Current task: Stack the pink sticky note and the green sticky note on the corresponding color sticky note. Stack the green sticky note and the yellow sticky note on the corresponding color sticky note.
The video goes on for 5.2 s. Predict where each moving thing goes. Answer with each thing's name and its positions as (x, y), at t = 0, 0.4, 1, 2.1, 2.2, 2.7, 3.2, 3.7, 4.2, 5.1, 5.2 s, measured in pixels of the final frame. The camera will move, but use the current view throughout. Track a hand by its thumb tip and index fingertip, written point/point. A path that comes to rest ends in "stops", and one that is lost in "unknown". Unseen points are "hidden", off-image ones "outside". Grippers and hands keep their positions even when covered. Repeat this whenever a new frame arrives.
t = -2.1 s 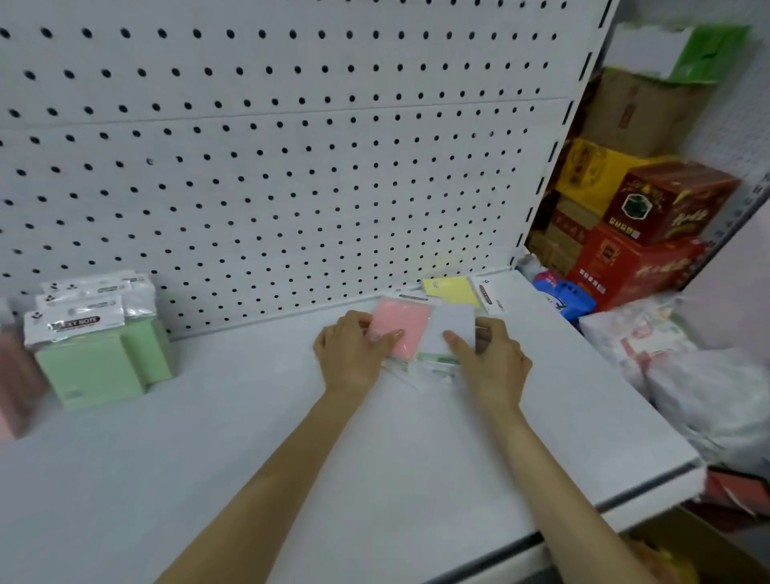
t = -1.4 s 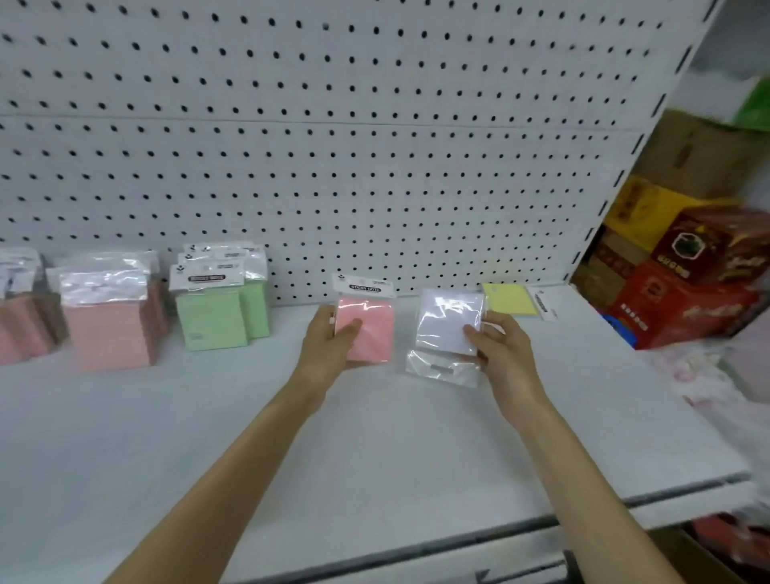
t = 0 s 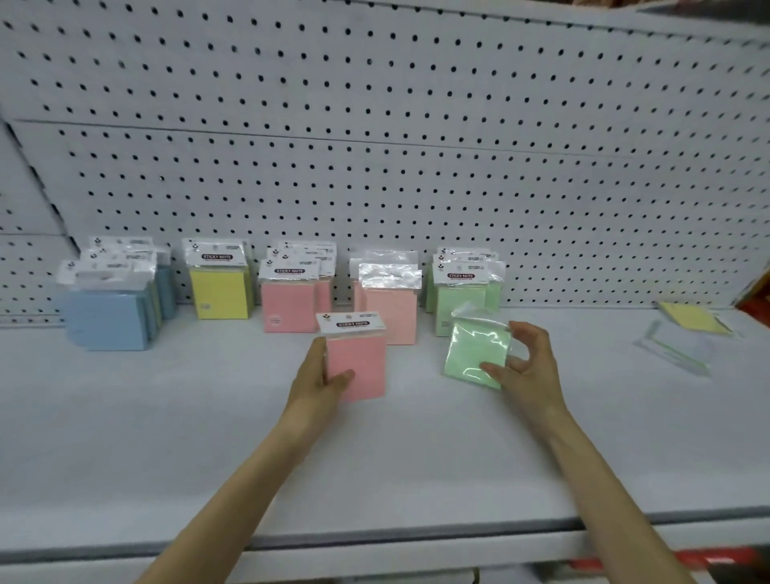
pink sticky note pack: (355, 358) (367, 331) (349, 332) (301, 301) stops
green sticky note pack: (478, 347) (477, 327) (474, 307) stops
green sticky note pack: (676, 347) (676, 347) (676, 347) (676, 347) (676, 347) (676, 347) (687, 348) (715, 354) (708, 339) (597, 365) (581, 369)
yellow sticky note pack: (695, 318) (695, 318) (695, 318) (695, 318) (695, 318) (695, 318) (695, 318) (695, 318) (695, 318) (626, 346) (607, 358)
left hand: (349, 373)/(346, 336) (364, 347)/(350, 300) (334, 350)/(327, 313) (305, 317)/(267, 274) (339, 296)/(311, 254) (651, 331)/(614, 302) (688, 329)/(679, 337) (707, 327)/(700, 351) (698, 325)/(695, 330) (595, 370)/(595, 361) (581, 375)/(581, 366)
right hand: (483, 367)/(509, 327) (483, 342)/(502, 294) (468, 329)/(506, 282) (447, 336)/(465, 284) (476, 336)/(493, 284) (710, 356)/(713, 323) (698, 351)/(705, 342) (740, 342)/(750, 335) (741, 349)/(754, 345) (632, 352)/(618, 321) (615, 364)/(596, 330)

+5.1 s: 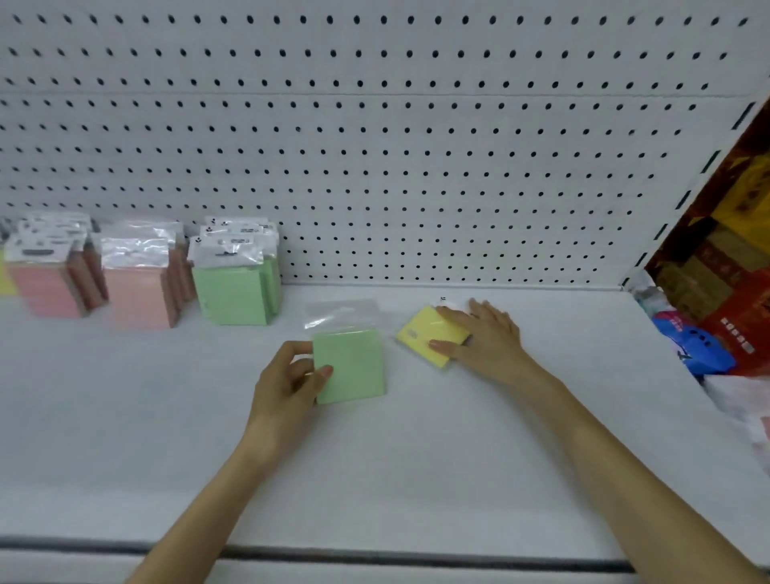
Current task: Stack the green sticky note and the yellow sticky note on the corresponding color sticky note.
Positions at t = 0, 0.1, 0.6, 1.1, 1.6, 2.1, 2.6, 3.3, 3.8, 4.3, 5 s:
green sticky note pack: (348, 359) (315, 364) (105, 365) outside outside outside outside outside outside outside outside
yellow sticky note pack: (433, 334) (395, 348) (199, 390) (65, 392) (53, 393) outside outside outside outside outside outside
left hand: (327, 367)/(325, 357) (294, 374)/(291, 363) (74, 378)/(71, 366) outside outside outside outside outside outside outside outside
right hand: (430, 342)/(439, 303) (394, 356)/(398, 314) (188, 410)/(212, 344) (49, 400)/(99, 353) (21, 420)/(97, 355) outside outside outside outside outside outside

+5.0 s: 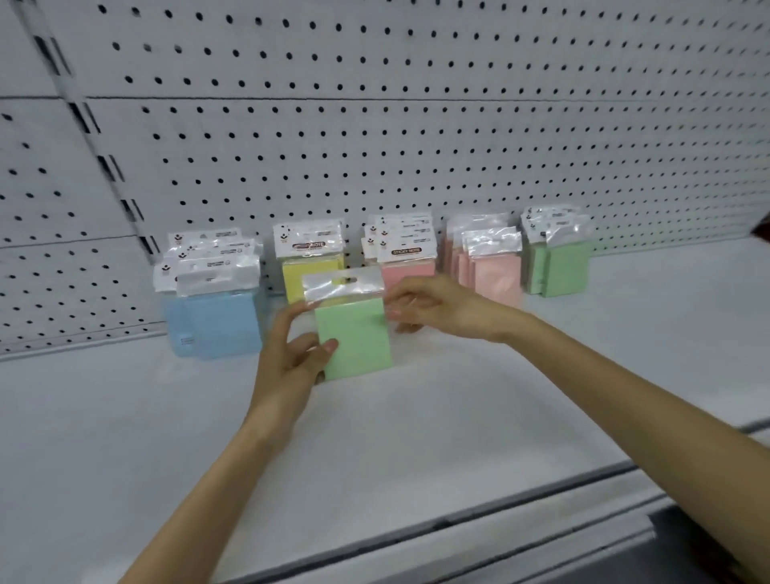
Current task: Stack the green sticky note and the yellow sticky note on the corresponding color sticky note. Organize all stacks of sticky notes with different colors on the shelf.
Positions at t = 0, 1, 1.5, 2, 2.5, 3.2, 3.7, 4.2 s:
green sticky note pack: (351, 329) (581, 269) (577, 266) (566, 267) stops
left hand: (335, 341)/(321, 307) (567, 296)/(565, 265) (564, 288)/(557, 259) (526, 273)/(522, 245) (237, 325)/(226, 281) (179, 288)/(191, 288) (161, 267)/(190, 265) (179, 278)/(191, 268)
right hand: (388, 314)/(383, 307) (587, 285)/(599, 259) (592, 274)/(598, 243) (577, 258)/(573, 213) (339, 328)/(333, 268) (203, 349)/(240, 294) (206, 345)/(236, 286) (181, 340)/(205, 294)

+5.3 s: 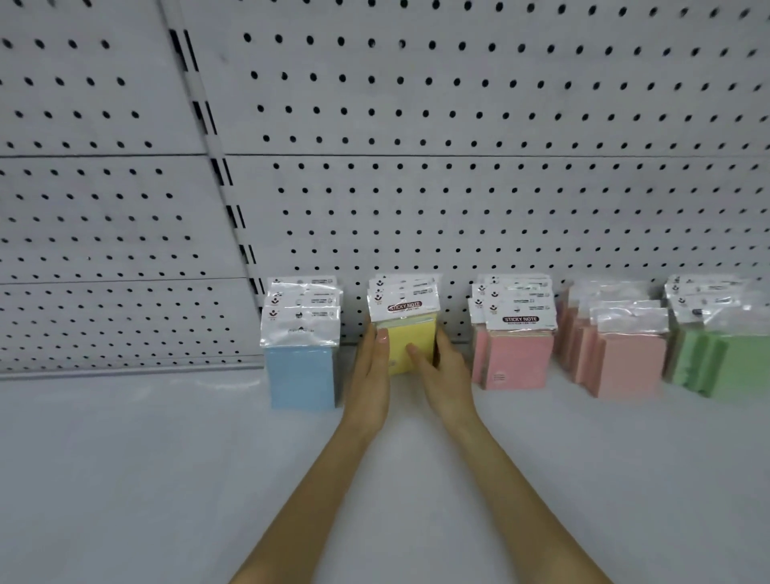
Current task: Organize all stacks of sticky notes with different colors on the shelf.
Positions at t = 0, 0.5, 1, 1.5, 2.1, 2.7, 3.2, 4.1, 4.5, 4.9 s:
pink sticky note pack: (519, 350) (519, 350) (519, 350) (519, 350) (516, 347) (492, 349) stops
yellow sticky note pack: (407, 336) (396, 333) (394, 333) (395, 334) (403, 334) (403, 334) (403, 334) (403, 334) (389, 334) (392, 333)
stack of pink sticky notes: (514, 338) (514, 338) (514, 338) (514, 338) (512, 336) (488, 337) (482, 338) stops
left hand: (386, 327)/(383, 311) (368, 338)/(369, 317) (371, 340)/(365, 319) (387, 341)/(349, 313) (493, 327)/(476, 320) (482, 325)/(475, 317) (456, 345)/(455, 323) (390, 356)/(380, 326) (377, 348)/(356, 324) (373, 345)/(360, 326)
right hand: (406, 348)/(422, 323) (399, 343)/(416, 320) (398, 343)/(411, 327) (502, 380)/(510, 356) (499, 358)/(522, 318) (485, 352)/(486, 321) (489, 353)/(489, 320) (499, 375)/(512, 322) (404, 360)/(414, 318) (410, 343)/(423, 312)

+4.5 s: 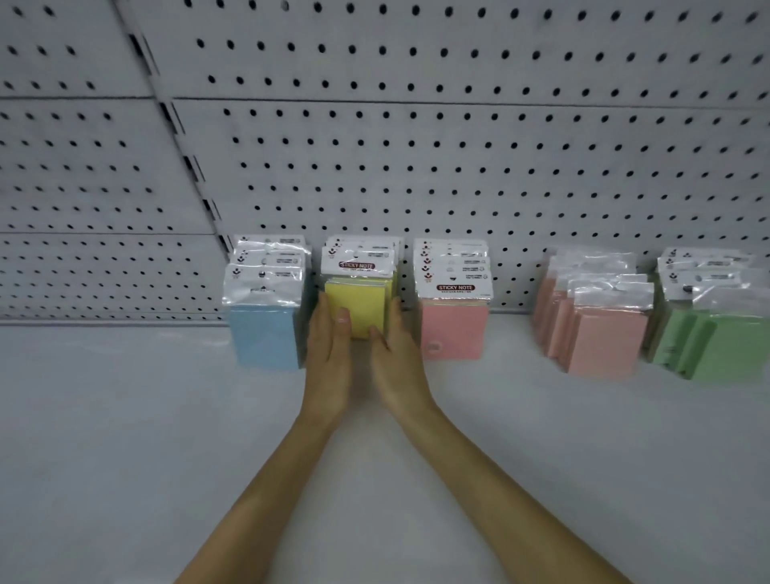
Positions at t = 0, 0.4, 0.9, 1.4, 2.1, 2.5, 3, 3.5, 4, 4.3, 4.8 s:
stack of peach sticky notes: (594, 321) (594, 321) (594, 321) (594, 321) (590, 319) (572, 318) (563, 315) (568, 318) (605, 321) stops
stack of green sticky notes: (710, 323) (710, 323) (710, 323) (710, 323) (710, 323) (710, 323) (710, 323) (710, 323) (706, 322) (725, 322) (723, 323)
left hand: (339, 313)/(324, 288) (336, 310)/(329, 291) (339, 312)/(324, 292) (423, 340)/(397, 289) (595, 319)/(553, 290) (585, 320)/(576, 303) (569, 319)/(557, 296) (576, 327)/(548, 286) (656, 323)/(653, 266) (692, 336)/(616, 298) (683, 335)/(631, 288)
right hand: (369, 327)/(384, 285) (380, 311)/(398, 279) (380, 313)/(397, 285) (493, 353)/(514, 303) (581, 351)/(600, 307) (572, 347)/(579, 313) (557, 345)/(572, 308) (697, 368)/(714, 311) (701, 367)/(712, 316) (710, 369)/(710, 321) (712, 370)/(706, 319)

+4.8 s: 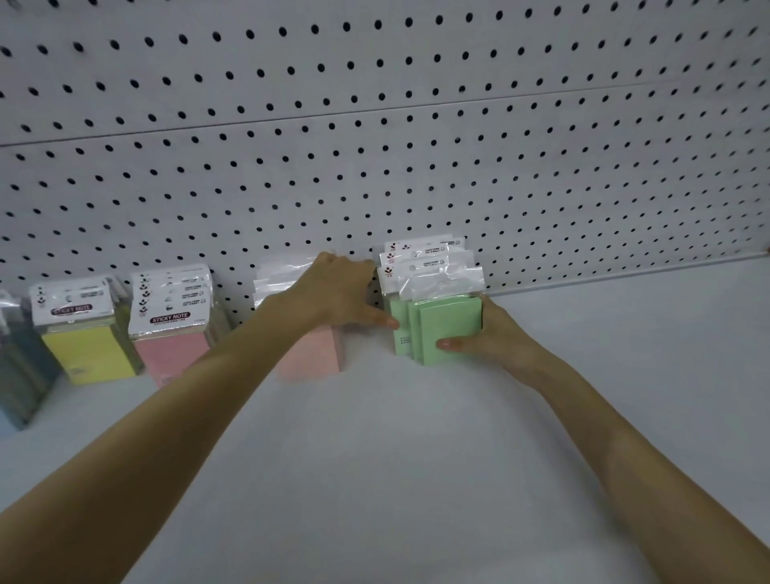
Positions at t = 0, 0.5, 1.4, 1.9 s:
green sticky note pack: (450, 321) (450, 322) (422, 325) (407, 325)
stack of green sticky notes: (434, 306) (436, 306) (412, 308) (402, 309)
left hand: (401, 323)/(371, 284) (423, 298)/(379, 260) (417, 320)/(396, 291) (416, 316)/(397, 288)
right hand: (436, 351)/(447, 301) (439, 348)/(445, 300) (422, 343)/(429, 295) (395, 348)/(402, 300)

